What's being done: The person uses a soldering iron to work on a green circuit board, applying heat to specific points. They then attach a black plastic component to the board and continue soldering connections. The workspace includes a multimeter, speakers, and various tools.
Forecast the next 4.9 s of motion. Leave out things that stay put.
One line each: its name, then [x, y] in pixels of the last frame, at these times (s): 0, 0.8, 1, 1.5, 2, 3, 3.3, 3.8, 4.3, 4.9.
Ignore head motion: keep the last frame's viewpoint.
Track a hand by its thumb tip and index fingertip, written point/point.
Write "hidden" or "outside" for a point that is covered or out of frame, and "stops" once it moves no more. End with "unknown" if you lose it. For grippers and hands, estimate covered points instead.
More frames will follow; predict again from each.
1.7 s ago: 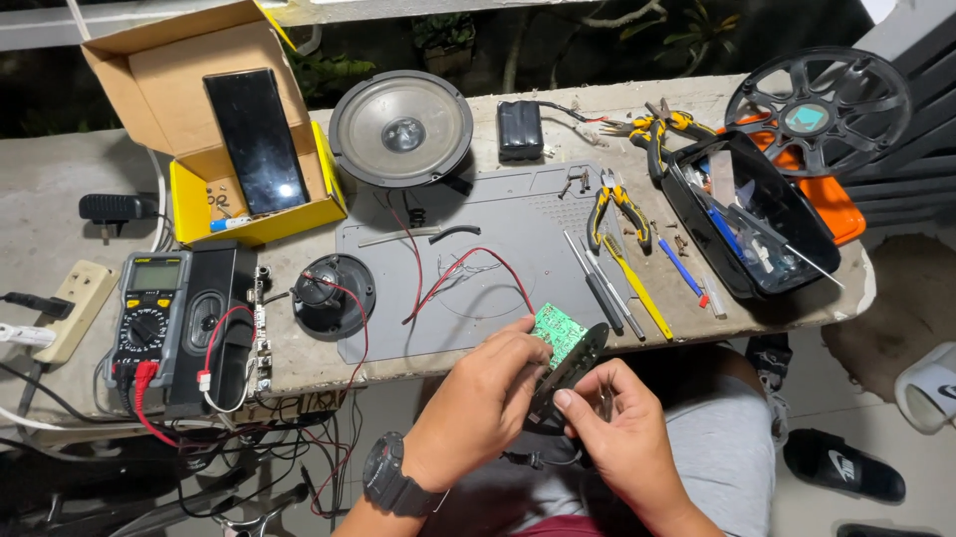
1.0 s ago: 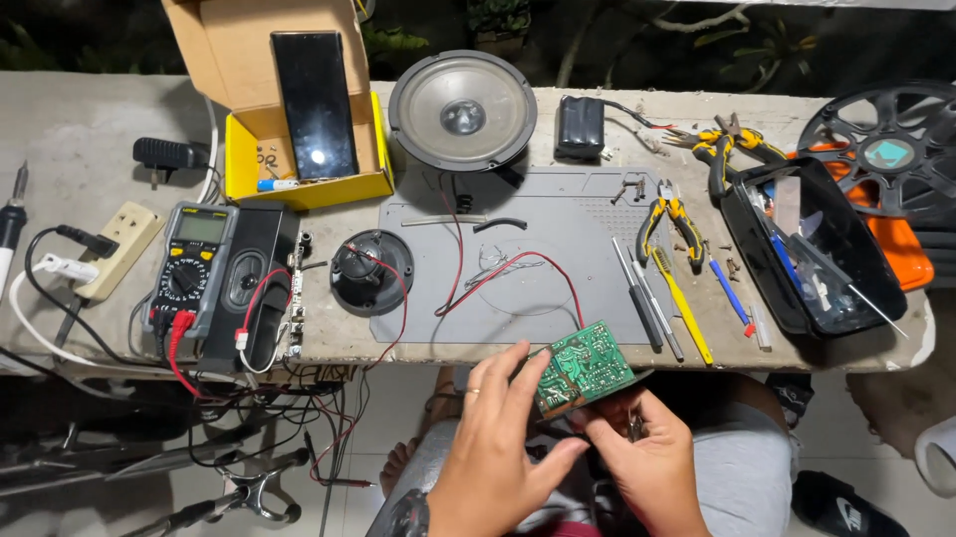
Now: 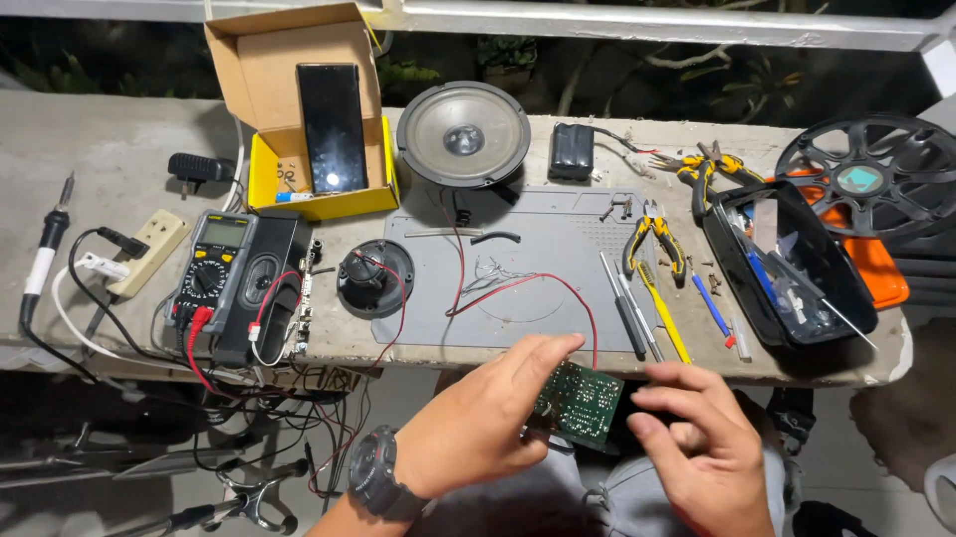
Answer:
green circuit board with black plastic panel: [580, 406] [584, 409] [581, 406] [579, 407] [586, 438] [558, 355] [543, 350] [546, 371] [551, 374] [555, 374]
left hand: [527, 434]/[581, 341] [552, 435]/[588, 356] [553, 434]/[584, 352] [551, 439]/[589, 364] [558, 464]/[603, 386] [563, 394]/[526, 310] [535, 378]/[520, 294] [520, 368]/[543, 319] [544, 356]/[552, 346] [545, 359]/[549, 350]
right hand: [638, 419]/[636, 403] [606, 424]/[604, 409] [605, 424]/[604, 406] [599, 433]/[594, 417] [599, 437]/[591, 428] [582, 348]/[576, 345] [562, 343]/[556, 338] [573, 358]/[565, 350] [574, 356]/[563, 348] [584, 363]/[573, 353]

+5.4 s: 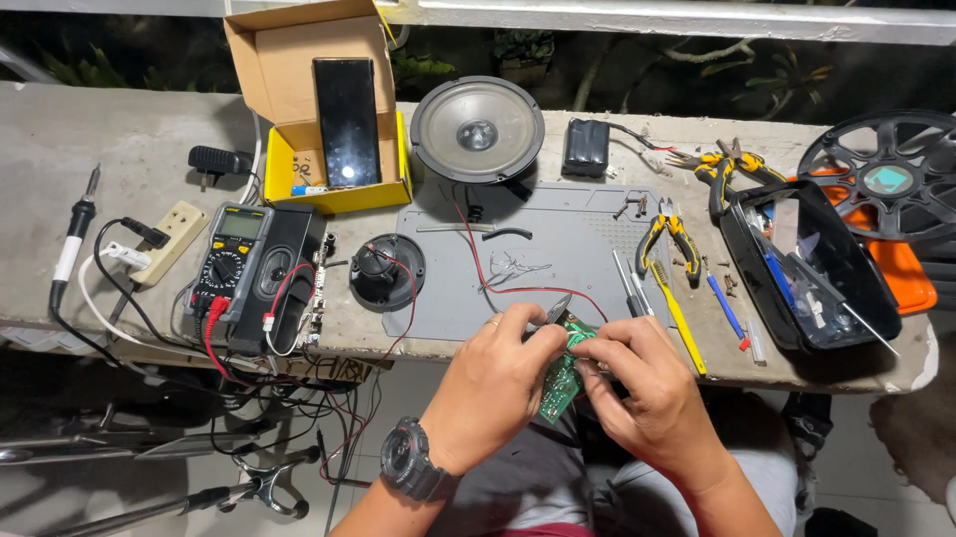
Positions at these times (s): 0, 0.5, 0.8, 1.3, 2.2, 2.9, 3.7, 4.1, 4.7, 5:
metal tweezers: hidden hidden hidden hidden [647, 261] [647, 261] [647, 261] [605, 254] [612, 272] [612, 272]
left hand: [538, 356]/[554, 345] [562, 362]/[560, 351] [561, 362]/[562, 354] [555, 356]/[558, 346] [557, 360]/[553, 352] [557, 355]/[555, 334] stops
right hand: [584, 361]/[578, 348] [586, 361]/[583, 358] [585, 357]/[579, 361] [584, 353]/[576, 347] [593, 367]/[589, 357] [595, 372]/[592, 362] [624, 310]/[609, 275] [596, 279]/[591, 261] [624, 341]/[614, 332] [596, 378]/[579, 362]

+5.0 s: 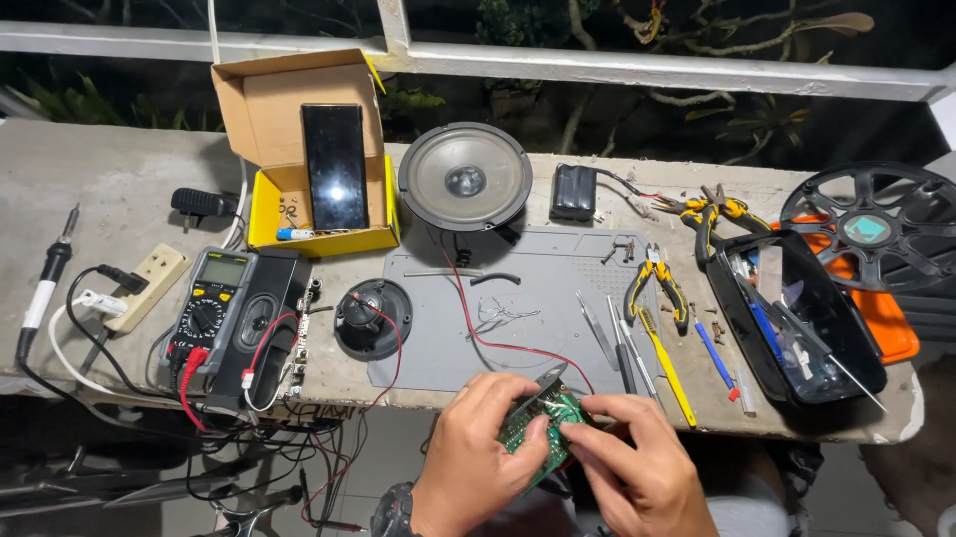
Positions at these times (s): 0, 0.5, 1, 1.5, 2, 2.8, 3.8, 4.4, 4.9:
left hand: [539, 417]/[535, 391] [536, 410]/[532, 391] [538, 412]/[532, 390] [537, 413]/[533, 390] [534, 431]/[538, 391] [520, 406]/[530, 385] [530, 402]/[530, 384] stops
right hand: [582, 445]/[566, 428] [577, 445]/[562, 417] [583, 443]/[566, 414] [600, 440]/[563, 410] [605, 442]/[564, 415] [606, 452]/[555, 408] [594, 433]/[575, 402] [562, 384]/[552, 378] [560, 374]/[565, 377]

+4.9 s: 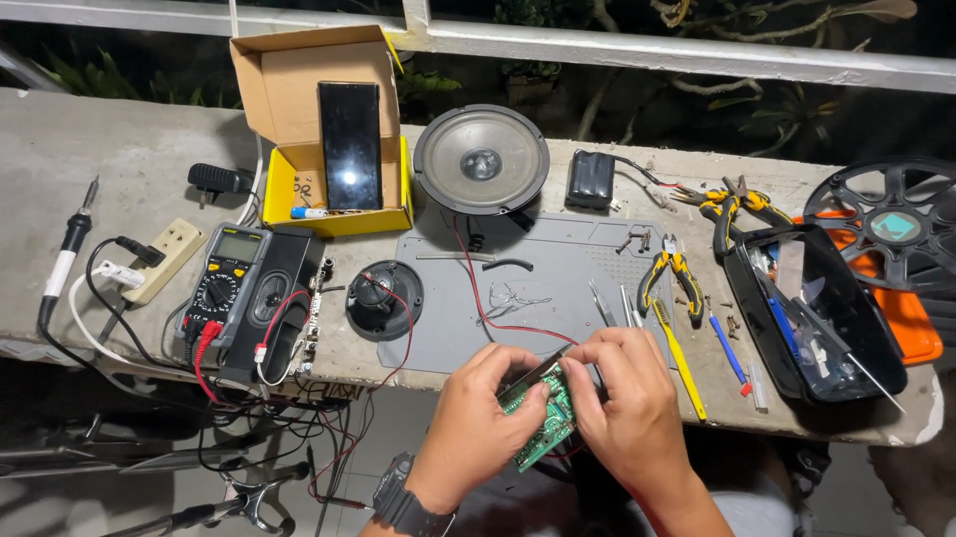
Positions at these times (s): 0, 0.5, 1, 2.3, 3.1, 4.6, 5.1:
green circuit board with black plastic panel: [544, 412] [545, 412] [544, 420] [542, 421] [570, 372] hidden [535, 387]
black and white soldering iron: [75, 234] [75, 234] [75, 234] [75, 234] [75, 234] [19, 240] [199, 326]
left hand: [538, 388]/[538, 368] [539, 388]/[540, 366] [539, 394]/[528, 373] [541, 394]/[540, 374] [556, 382]/[548, 360] [10, 285]/[1, 268] [68, 395]/[53, 393]
right hand: [571, 359]/[576, 363] [570, 383]/[559, 379] [555, 376]/[550, 378] [567, 404]/[552, 375] [591, 374]/[585, 345] unknown

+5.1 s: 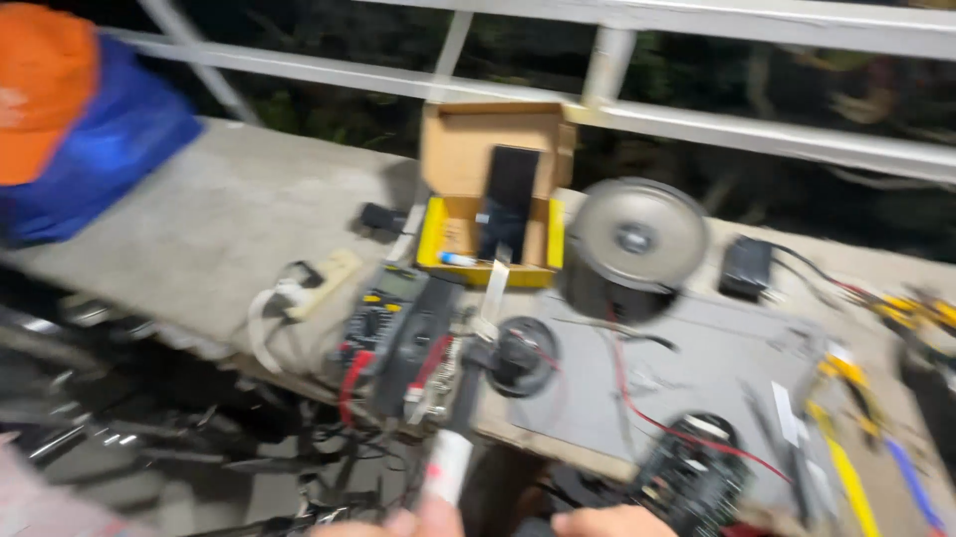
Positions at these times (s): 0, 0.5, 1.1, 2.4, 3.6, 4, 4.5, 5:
green circuit board with black plastic panel: [693, 474] [693, 474] [693, 474] [693, 474] [700, 469] [700, 475] [714, 485] [703, 493]
black and white soldering iron: [469, 385] outside outside outside outside outside outside outside

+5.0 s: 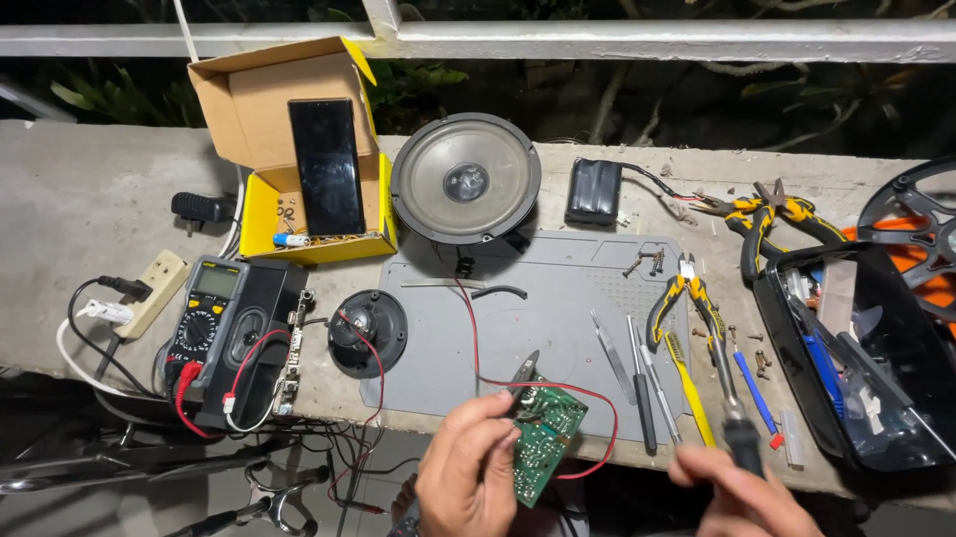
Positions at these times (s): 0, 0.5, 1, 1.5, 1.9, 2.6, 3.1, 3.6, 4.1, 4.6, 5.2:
green circuit board with black plastic panel: [541, 428] [523, 435] [504, 449] [492, 449] [511, 449] [506, 456] [514, 469] [530, 478] stops
black and white soldering iron: [742, 445] [670, 347] [622, 446] [582, 440] [582, 454] [580, 462] [592, 469] [610, 475] [599, 467] [675, 488] [653, 526]
tangle of silver solder wire: hidden hidden [431, 419] [447, 433] [461, 446] hidden hidden hidden hidden hidden hidden
left hand: [511, 436]/[512, 425] [477, 430]/[476, 424] [442, 428]/[443, 420] [434, 442]/[434, 436] [478, 470]/[482, 468] [465, 466]/[472, 466] [454, 491]/[463, 484] [468, 519]/[477, 513] [486, 471]/[494, 467] [493, 469]/[500, 466] [499, 472]/[504, 466]
right hand: [698, 522]/[687, 447] [617, 382]/[617, 367] [567, 468]/[569, 464] [510, 484]/[541, 466] [510, 492]/[538, 477] [512, 498]/[538, 485] [534, 501]/[549, 493] [556, 513]/[569, 496] [540, 499]/[558, 491] [692, 514]/[681, 492] outside/[665, 513]

